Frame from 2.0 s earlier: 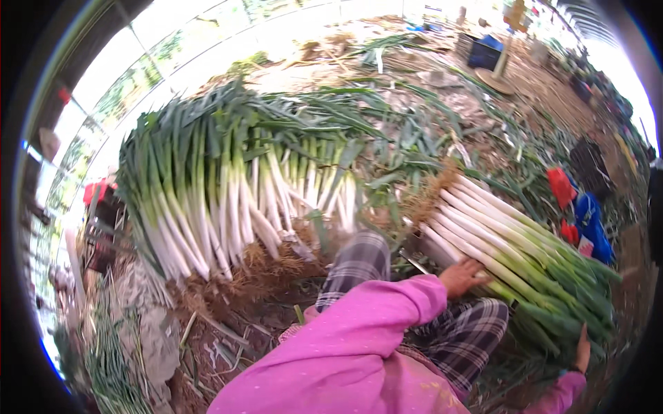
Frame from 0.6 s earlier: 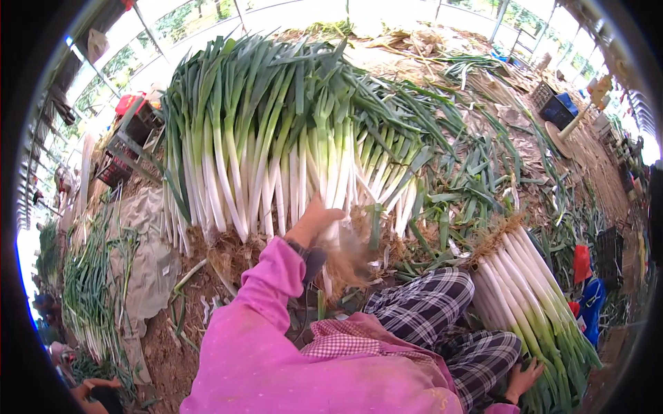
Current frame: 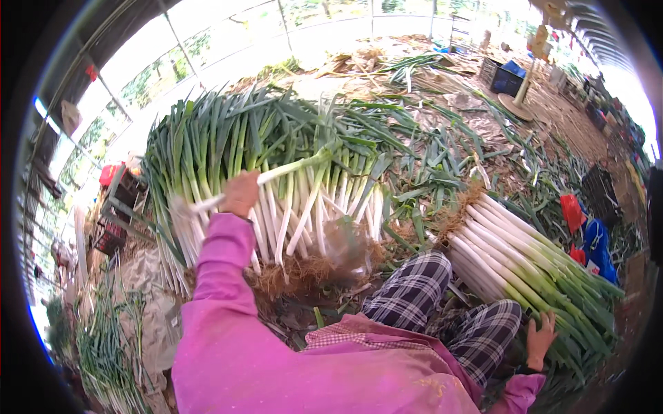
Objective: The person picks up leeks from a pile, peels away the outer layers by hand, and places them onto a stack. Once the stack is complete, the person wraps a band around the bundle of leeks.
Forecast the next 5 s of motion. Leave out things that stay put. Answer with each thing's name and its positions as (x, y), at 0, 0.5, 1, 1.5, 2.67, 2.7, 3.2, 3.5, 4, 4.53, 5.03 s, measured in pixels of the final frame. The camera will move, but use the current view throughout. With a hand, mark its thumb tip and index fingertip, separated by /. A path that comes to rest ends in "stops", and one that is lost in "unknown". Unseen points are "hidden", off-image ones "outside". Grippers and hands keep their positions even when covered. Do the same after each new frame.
thick leek with trimmed leaves: (278, 172) (457, 105) (536, 288) (517, 288) (513, 287) (513, 287) (513, 287) (513, 287) hidden hidden hidden
leek with forked leaves: hidden hidden hidden (365, 188) (364, 187) (364, 182) (495, 110) (579, 223) (538, 274) (534, 259) (534, 259)
left hand: (253, 179)/(254, 178) (372, 91)/(386, 67) (506, 265)/(514, 257) (485, 265)/(491, 256) (348, 194)/(342, 192) (348, 188)/(340, 187) (466, 98)/(474, 81) (544, 213)/(556, 201) (502, 263)/(510, 256) (484, 242)/(480, 222) unknown
right hand: (533, 322)/(542, 310) (487, 266)/(493, 247) (581, 328)/(579, 323) (545, 310)/(548, 303) (548, 318)/(552, 310) (548, 317)/(551, 309) (544, 310)/(547, 304) (544, 312)/(549, 304) (558, 304)/(565, 293) (553, 299)/(559, 287) (557, 306)/(568, 288)

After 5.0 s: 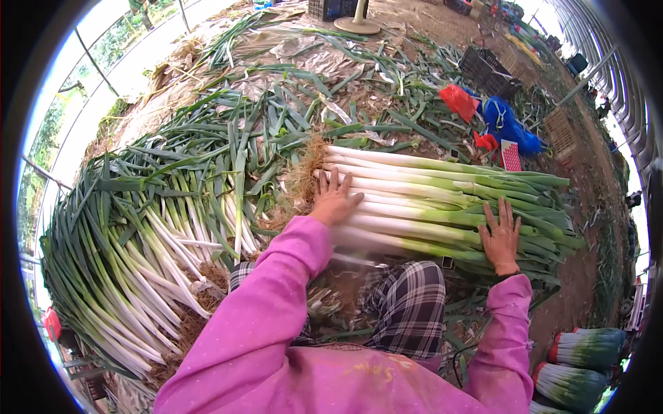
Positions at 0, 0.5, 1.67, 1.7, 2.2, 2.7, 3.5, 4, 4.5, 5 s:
leek with a long drooping leaf: (239, 207) (239, 207) (239, 207) (239, 207) (204, 221) (54, 261) (439, 226) (425, 236) (435, 240) (423, 236)
right hand: (481, 227)/(485, 203) (365, 221)/(371, 178) (482, 211)/(481, 192) (483, 211)/(481, 192) (474, 205)/(476, 187) (201, 178)/(176, 212) (565, 229)/(553, 219) (536, 240)/(529, 230) (561, 237)/(557, 233) (541, 299)/(531, 301)

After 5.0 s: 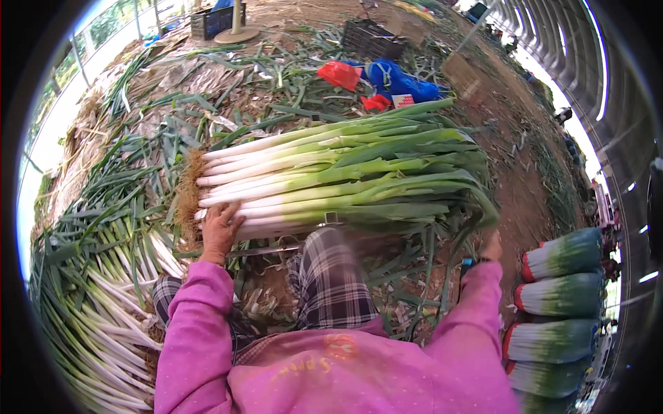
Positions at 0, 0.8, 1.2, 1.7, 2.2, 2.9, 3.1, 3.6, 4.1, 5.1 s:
leek with a long white stalk: hidden hidden (108, 299) (108, 299) (97, 319) (301, 129) (354, 190) (340, 189) (316, 192) (316, 190)
left hand: (243, 216)/(237, 202) (235, 208)/(226, 200) (116, 300)/(112, 299) (108, 356)/(104, 356) (104, 316)/(107, 316) (264, 156)/(267, 128) (312, 201)/(319, 185) (306, 199)/(312, 182) (248, 201)/(248, 194) (121, 270)/(115, 265)
right hand: (495, 227)/(486, 234) (382, 199)/(374, 190) (393, 193)/(384, 182) (392, 205)/(386, 183) (385, 200)/(380, 182) (365, 209)/(357, 198) (368, 213)/(360, 202) (360, 205)/(353, 192) (358, 191)/(355, 180) (365, 175)/(365, 168)

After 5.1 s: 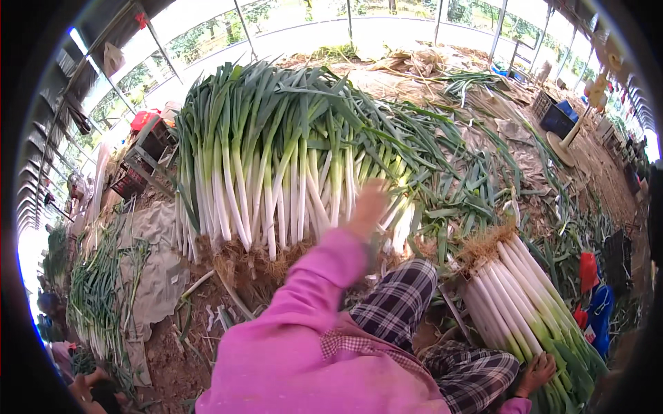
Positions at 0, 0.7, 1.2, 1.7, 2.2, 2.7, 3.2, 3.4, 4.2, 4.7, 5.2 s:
leek with dark green leaves: hidden (302, 158) (448, 134) (536, 329) (530, 332) (528, 331) (528, 331) (528, 331) (528, 331) (528, 331) hidden
slender leek: hidden hidden hidden hidden hidden hidden (286, 166) (305, 173) (454, 137) (570, 273) (544, 330)
left hand: (383, 192)/(384, 183) (307, 175)/(302, 172) (428, 142)/(423, 132) (526, 308)/(536, 302) (522, 323)/(530, 318) (513, 306)/(518, 296) (323, 177)/(319, 169) (307, 202)/(298, 198) (455, 128)/(454, 133) (569, 275)/(577, 265) (532, 317)/(542, 320)

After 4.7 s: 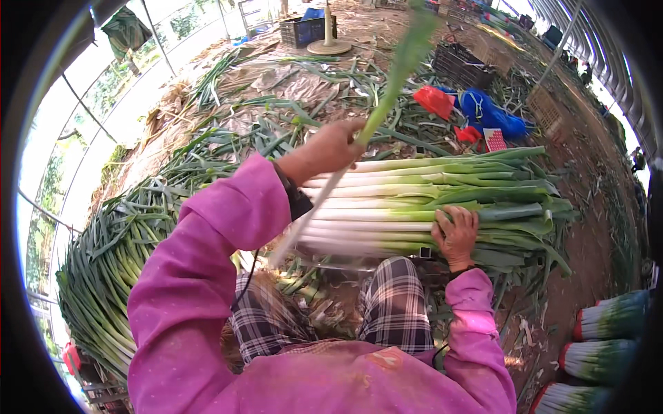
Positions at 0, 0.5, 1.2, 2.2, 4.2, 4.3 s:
slender leek: (357, 145) (411, 201) (232, 242) (234, 254) hidden hidden
leek with a yellowish neck: hidden hidden (143, 295) (155, 293) (169, 277) (169, 277)
left hand: (364, 145)/(368, 125) (387, 204)/(399, 195) (301, 208)/(308, 198) (186, 296)/(187, 298) (404, 197)/(403, 185) (404, 197)/(402, 185)
right hand: (438, 221)/(439, 210) (438, 222)/(440, 213) (454, 215)/(461, 202) (463, 204)/(469, 190) (431, 221)/(443, 207) (430, 221)/(442, 206)

